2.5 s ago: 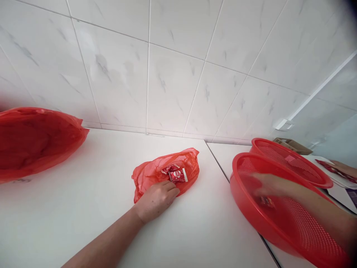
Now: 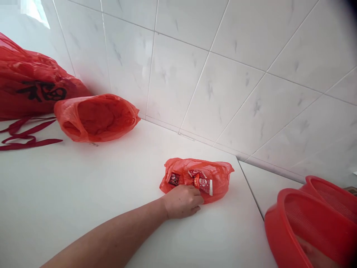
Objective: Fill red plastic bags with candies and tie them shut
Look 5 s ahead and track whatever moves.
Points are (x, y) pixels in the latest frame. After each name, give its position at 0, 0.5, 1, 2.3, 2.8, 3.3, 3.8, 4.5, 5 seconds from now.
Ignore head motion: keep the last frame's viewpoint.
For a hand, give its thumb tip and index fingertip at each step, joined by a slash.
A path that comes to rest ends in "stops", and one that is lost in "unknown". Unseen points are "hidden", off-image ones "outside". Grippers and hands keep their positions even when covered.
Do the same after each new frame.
small red plastic bag with candies: (197, 179) (197, 179) (197, 174) (215, 167) (213, 177) (217, 184) (217, 180) (215, 182) (215, 185)
left hand: (197, 206)/(197, 208) (197, 205)/(198, 207) (194, 201)/(203, 203) (178, 115)/(174, 111) (198, 126)/(203, 121) (214, 151)/(222, 141) (208, 150)/(209, 154) (208, 151)/(212, 159) (209, 160)/(210, 166)

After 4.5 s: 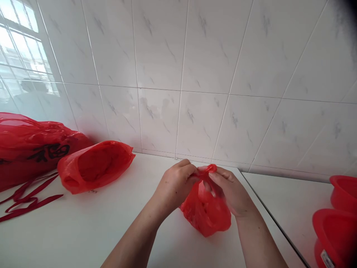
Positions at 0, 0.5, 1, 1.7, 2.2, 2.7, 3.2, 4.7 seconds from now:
small red plastic bag with candies: (205, 207) (208, 211) (206, 208) (205, 208) (209, 209) (213, 231) (207, 230) (209, 220)
left hand: (193, 176)/(199, 183) (196, 185)/(198, 191) (186, 184)/(189, 191) (184, 210)/(185, 184) (197, 195)/(201, 200) (203, 201)/(203, 196) (195, 197)/(197, 201) (204, 236)/(214, 232)
right hand: (209, 172)/(197, 171) (209, 182)/(206, 172) (213, 172)/(207, 170) (220, 177)/(215, 176) (218, 182)/(213, 185) (200, 199)/(200, 201) (205, 191)/(202, 198) (207, 192)/(206, 190)

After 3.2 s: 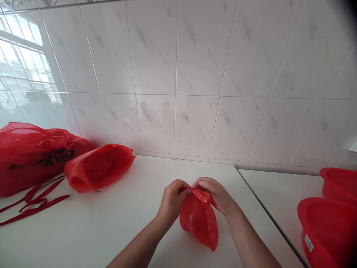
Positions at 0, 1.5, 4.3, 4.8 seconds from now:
small red plastic bag with candies: (199, 217) (202, 211) hidden hidden
left hand: (189, 190)/(190, 194) (197, 224)/(205, 220) (114, 168)/(112, 162) unknown
right hand: (197, 184)/(195, 191) (201, 187)/(201, 186) (206, 190)/(206, 189) (206, 189)/(206, 191)

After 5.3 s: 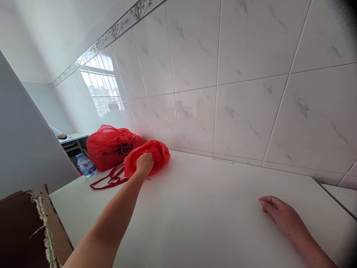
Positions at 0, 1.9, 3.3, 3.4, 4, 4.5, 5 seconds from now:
empty thin red plastic bag: hidden (223, 237) (253, 194) (255, 191) (249, 192) (260, 203) (267, 208)
crumpled red plastic bag: hidden (163, 151) (193, 176) stops
left hand: (156, 160)/(155, 161) (160, 152)/(158, 156) (219, 190)/(224, 184) (238, 203)/(233, 184) (213, 183)/(212, 183) (217, 188)/(211, 174) (226, 196)/(228, 192)

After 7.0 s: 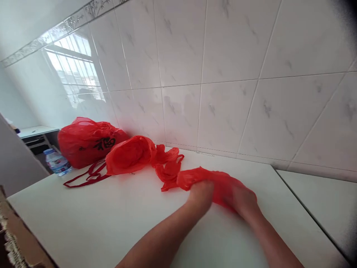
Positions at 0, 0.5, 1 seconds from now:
empty thin red plastic bag: (218, 188) (224, 198) (220, 197)
left hand: (218, 184)/(217, 178) (212, 198)/(205, 195) (204, 192)/(211, 180)
right hand: (229, 193)/(231, 196) (244, 201)/(245, 203) unknown

